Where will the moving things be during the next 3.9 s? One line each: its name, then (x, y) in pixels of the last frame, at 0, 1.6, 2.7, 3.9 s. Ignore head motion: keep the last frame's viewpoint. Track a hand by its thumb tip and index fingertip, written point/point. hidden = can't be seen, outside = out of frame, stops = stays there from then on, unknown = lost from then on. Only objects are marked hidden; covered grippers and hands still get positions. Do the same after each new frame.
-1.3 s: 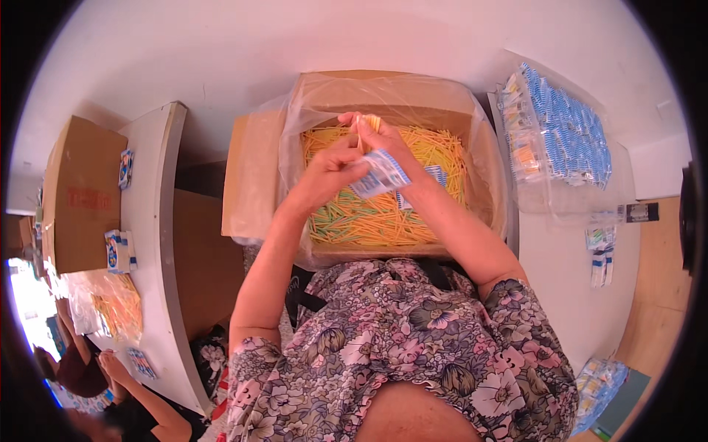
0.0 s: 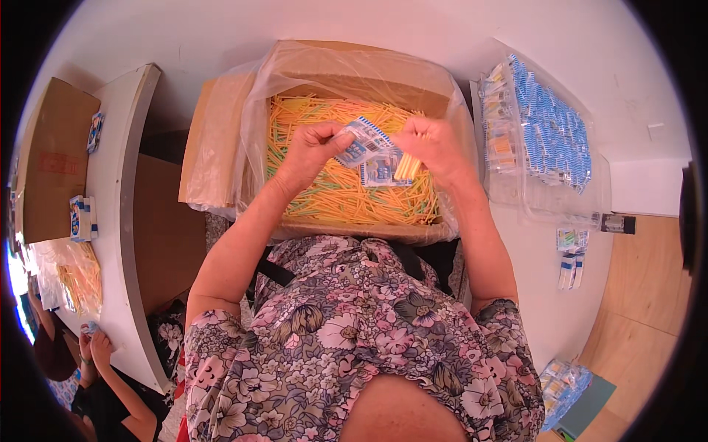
blue-striped plastic packet: (361, 141) (389, 162) (571, 238) (571, 238)
blue-striped plastic packet: hidden hidden (377, 164) (290, 113)
left hand: (353, 140)/(355, 144) (367, 160)/(372, 157) (372, 158)/(368, 144) (277, 112)/(282, 112)
right hand: (395, 140)/(407, 149) (379, 164)/(392, 144) (577, 254)/(587, 251) (387, 122)/(384, 118)

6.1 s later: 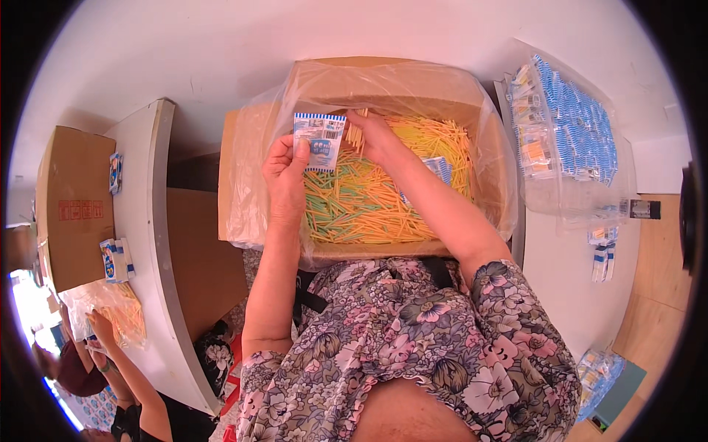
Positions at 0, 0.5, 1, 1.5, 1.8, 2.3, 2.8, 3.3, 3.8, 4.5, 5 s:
blue-striped plastic packet: (319, 140) (369, 182) (421, 203) (415, 182) (415, 175) (415, 176) (413, 164) (414, 173) (416, 172) (513, 231) (592, 250)
blue-striped plastic packet: hidden hidden hidden hidden hidden hidden hidden hidden hidden (429, 183) (394, 172)
bunch of yellow-orange sticks: (356, 131) (354, 137) (414, 155) (453, 162) (454, 216) (453, 198) (475, 193) (446, 164) (443, 153) hidden hidden
left hand: (304, 141)/(307, 139) (353, 171)/(356, 172) (414, 197)/(416, 195) (411, 182)/(412, 185) (404, 172)/(408, 172) (411, 175)/(417, 175) (407, 177)/(409, 172) (413, 181)/(418, 173) (412, 181)/(415, 177) (421, 189)/(421, 180) (391, 164)/(392, 152)
right hand: (348, 109)/(340, 115) (350, 120)/(332, 139) (398, 150)/(383, 158) (442, 156)/(449, 159) (443, 204)/(450, 202) (438, 190)/(444, 188) (459, 169)/(462, 175) (434, 144)/(443, 151) (425, 147)/(441, 148) (515, 238)/(516, 228) (599, 251)/(603, 246)

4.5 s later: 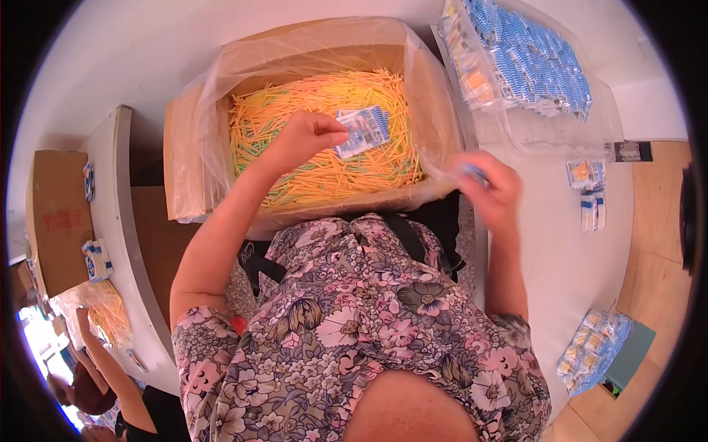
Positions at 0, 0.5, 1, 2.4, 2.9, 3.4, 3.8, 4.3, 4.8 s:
blue-striped plastic packet: (462, 172) (580, 200) (585, 183) stops
blue-striped plastic packet: (357, 133) (335, 132) (362, 130) (297, 157) (299, 155) (295, 159) (281, 149) (270, 150) (262, 136)
bunch of yellow-orange sticks: hidden hidden hidden (268, 100) (279, 96) (273, 96) (278, 103) (303, 123) (306, 78)
left hand: (348, 139)/(350, 132) (330, 125)/(330, 113) (358, 122)/(361, 116) (284, 159)/(284, 157) (284, 157)/(281, 161) (283, 158)/(283, 162) (271, 149)/(279, 146) (256, 145)/(271, 136) (251, 134)/(262, 127)
right hand: (459, 178)/(458, 165) (587, 200)/(591, 194) (502, 181)/(512, 171) (278, 108)/(283, 109) (268, 88)/(265, 93) (259, 84)/(266, 97) (268, 105)/(266, 118) (287, 119)/(286, 127) (289, 78)/(295, 84)

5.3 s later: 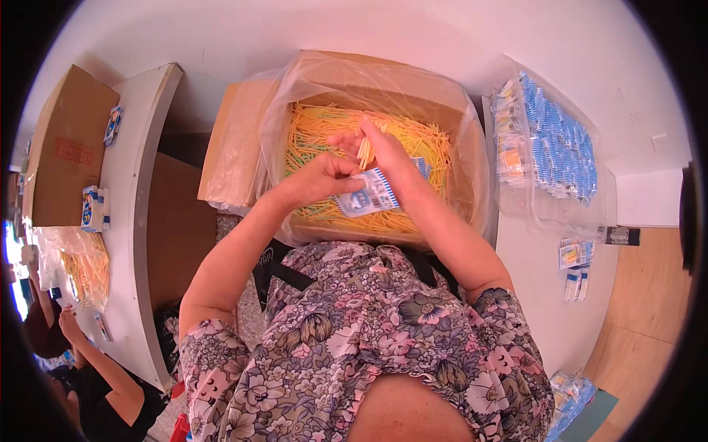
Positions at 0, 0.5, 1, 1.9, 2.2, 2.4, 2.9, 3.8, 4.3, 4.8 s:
blue-striped plastic packet: (367, 193) (403, 190) (403, 185) (406, 172) (404, 173) (404, 167) (514, 272) (574, 257) stops
blue-striped plastic packet: hidden hidden hidden hidden hidden hidden (406, 176) (396, 175) (389, 189) (358, 191)
bunch of yellow-orange sticks: (367, 148) (404, 147) (402, 156) (433, 171) (417, 152) hidden hidden hidden hidden hidden
left hand: (361, 186)/(362, 189) (394, 184)/(401, 182) (395, 182)/(396, 180) (393, 175)/(400, 169) (395, 174)/(402, 170) (395, 170)/(400, 169) (396, 180)/(395, 166) (387, 168)/(388, 152) (384, 187)/(386, 185) (344, 194)/(342, 189)
right hand: (368, 119)/(358, 138) (393, 143)/(385, 126) (407, 148)/(402, 137) (429, 146)/(435, 157) (412, 145)/(424, 152) (417, 153)/(426, 151) (525, 266)/(528, 260) (583, 269)/(590, 268) (396, 185)/(408, 183) (324, 132)/(324, 130)

